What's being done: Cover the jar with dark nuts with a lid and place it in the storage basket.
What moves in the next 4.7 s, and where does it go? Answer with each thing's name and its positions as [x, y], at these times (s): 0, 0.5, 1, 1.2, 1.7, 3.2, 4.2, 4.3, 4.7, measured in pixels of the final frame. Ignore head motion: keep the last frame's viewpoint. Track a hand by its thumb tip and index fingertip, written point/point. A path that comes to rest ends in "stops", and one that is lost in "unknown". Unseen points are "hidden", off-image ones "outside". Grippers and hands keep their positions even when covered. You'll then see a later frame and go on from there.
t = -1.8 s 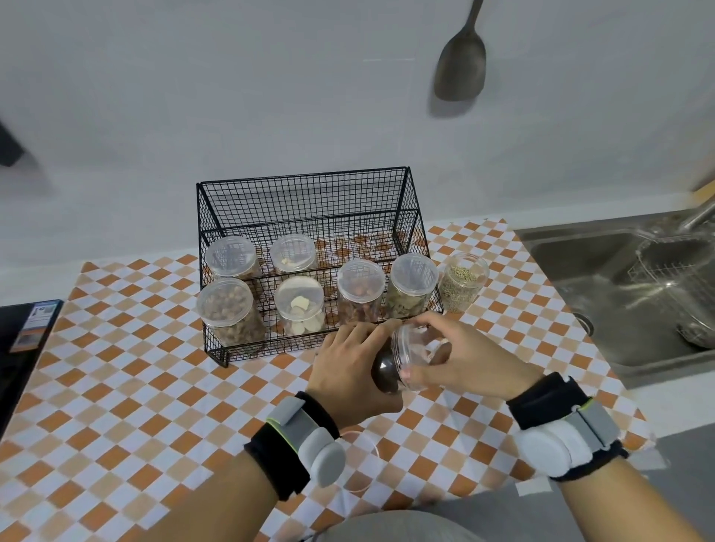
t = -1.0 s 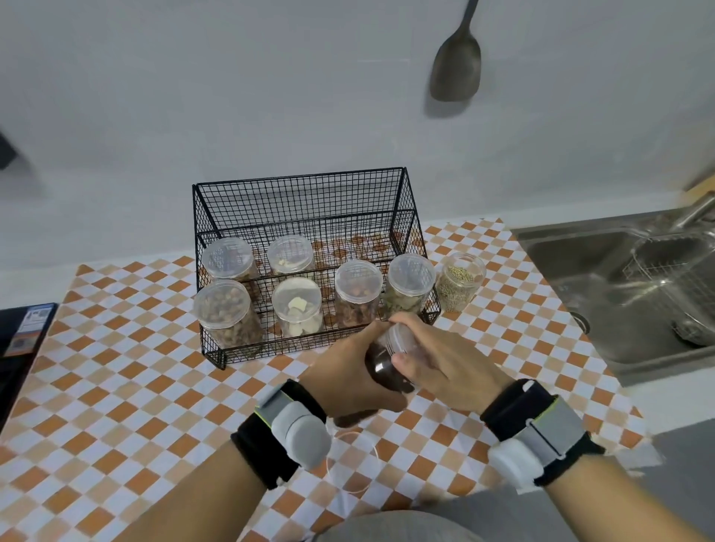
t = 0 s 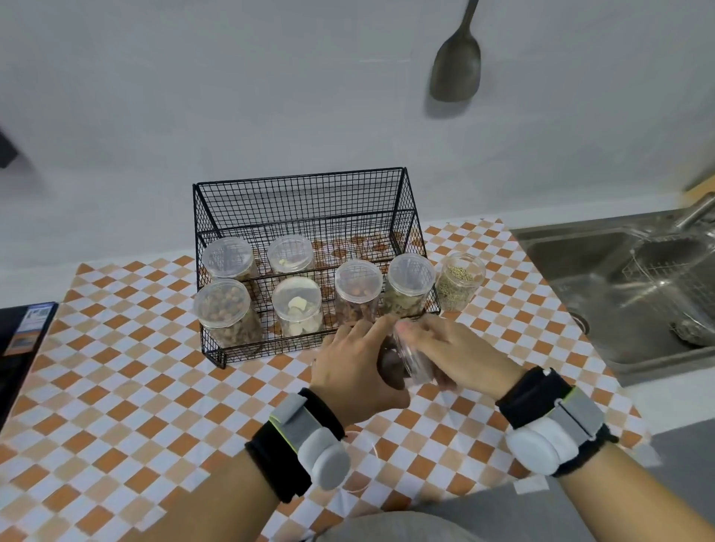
clear jar of dark nuts: [384, 364] [389, 366] [386, 362] [388, 361] [388, 357] [380, 250] [348, 226] [349, 229] [349, 244]
clear round plastic lid: [413, 351] [417, 351] [415, 346] [420, 350] [416, 338] [400, 207] [353, 195] [353, 198] [352, 217]
left hand: [405, 390]/[398, 315] [410, 390]/[403, 315] [412, 386]/[404, 311] [415, 392]/[407, 313] [419, 384]/[405, 314] [384, 340]/[341, 293] [367, 339]/[333, 303] [369, 338]/[334, 305] [369, 339]/[338, 307]
right hand: [398, 321]/[407, 350] [412, 328]/[411, 341] [412, 364]/[401, 310] [412, 342]/[402, 316] [404, 338]/[406, 321] [370, 229]/[401, 185] [330, 215]/[359, 182] [330, 218]/[360, 186] [331, 236]/[359, 205]

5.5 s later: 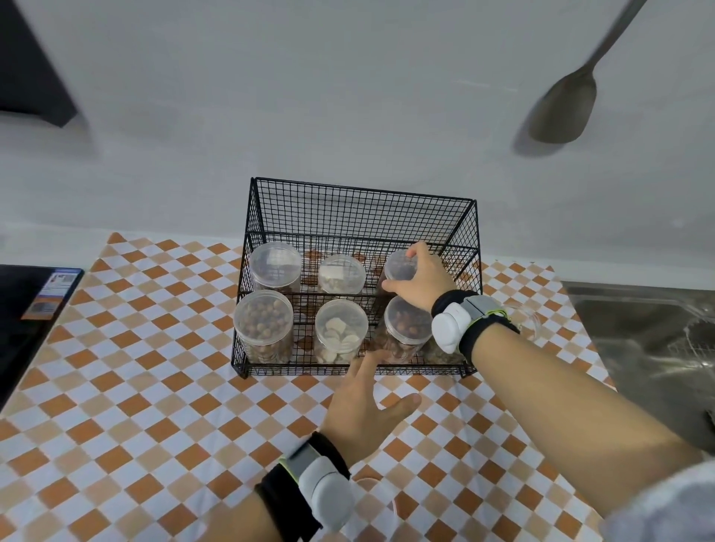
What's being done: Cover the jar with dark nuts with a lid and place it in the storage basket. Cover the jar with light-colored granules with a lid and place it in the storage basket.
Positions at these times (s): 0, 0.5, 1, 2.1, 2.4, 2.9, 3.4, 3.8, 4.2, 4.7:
clear jar of light-colored granules: [520, 327] [520, 327] [520, 327] [525, 338] [525, 338] [524, 349] [547, 400] [545, 458] [528, 488] [489, 495]
clear round plastic lid: [368, 508] [368, 508] [368, 508] [368, 508] [368, 508] [368, 508] [368, 508] [371, 508] [375, 506] [401, 427]
left hand: [418, 393]/[390, 349] [421, 394]/[391, 349] [439, 404]/[406, 354] [453, 424]/[419, 376] [447, 427]/[417, 381] [404, 426]/[402, 393] [400, 510]/[392, 445] outside/[400, 473] outside/[400, 473] [425, 462]/[402, 404]
right hand: [384, 284]/[407, 261] [385, 281]/[413, 254] [472, 280]/[487, 264] [497, 344]/[542, 318] [494, 344]/[528, 319] [496, 352]/[528, 325] [517, 406]/[553, 374] [506, 474]/[544, 422] [500, 509]/[527, 446] [452, 515]/[490, 450]

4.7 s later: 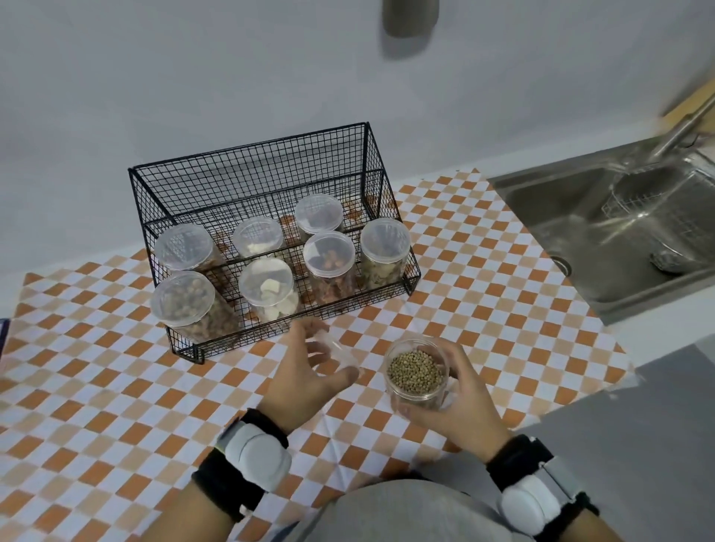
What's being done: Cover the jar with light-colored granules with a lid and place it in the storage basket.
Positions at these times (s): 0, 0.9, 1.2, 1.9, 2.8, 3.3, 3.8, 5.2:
clear jar of light-colored granules: [416, 377] [404, 377] [400, 373] [390, 355] [384, 335] [383, 330] [388, 339] [409, 232]
clear round plastic lid: [334, 350] [380, 358] [376, 353] [354, 329] [336, 309] [334, 303] [343, 304] [369, 204]
left hand: [358, 371]/[332, 330] [412, 387]/[394, 316] [412, 379]/[396, 323] [387, 336]/[368, 302] [361, 293]/[357, 278] [355, 281]/[352, 269] [365, 290]/[358, 273] [408, 211]/[362, 178]
right hand: [398, 406]/[421, 343] [378, 406]/[394, 330] [372, 410]/[388, 324] [385, 389]/[409, 304] [388, 352]/[396, 306] [399, 338]/[393, 300] [417, 312]/[382, 318] [421, 289]/[401, 296]

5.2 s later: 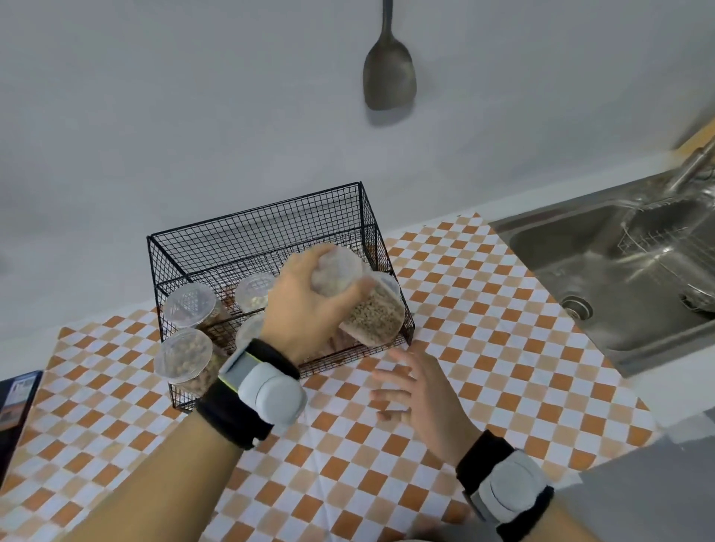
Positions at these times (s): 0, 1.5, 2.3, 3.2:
clear jar of light-colored granules: [363, 304] [365, 246] [369, 251] [369, 264]
clear round plastic lid: [336, 273] [362, 236] [366, 242] [366, 254]
left hand: [371, 279]/[337, 244] [383, 249]/[362, 224] [391, 251]/[361, 243] [387, 254]/[362, 260]
right hand: [403, 346]/[389, 351] [417, 364]/[411, 359] [416, 367]/[409, 362] [415, 369]/[409, 366]

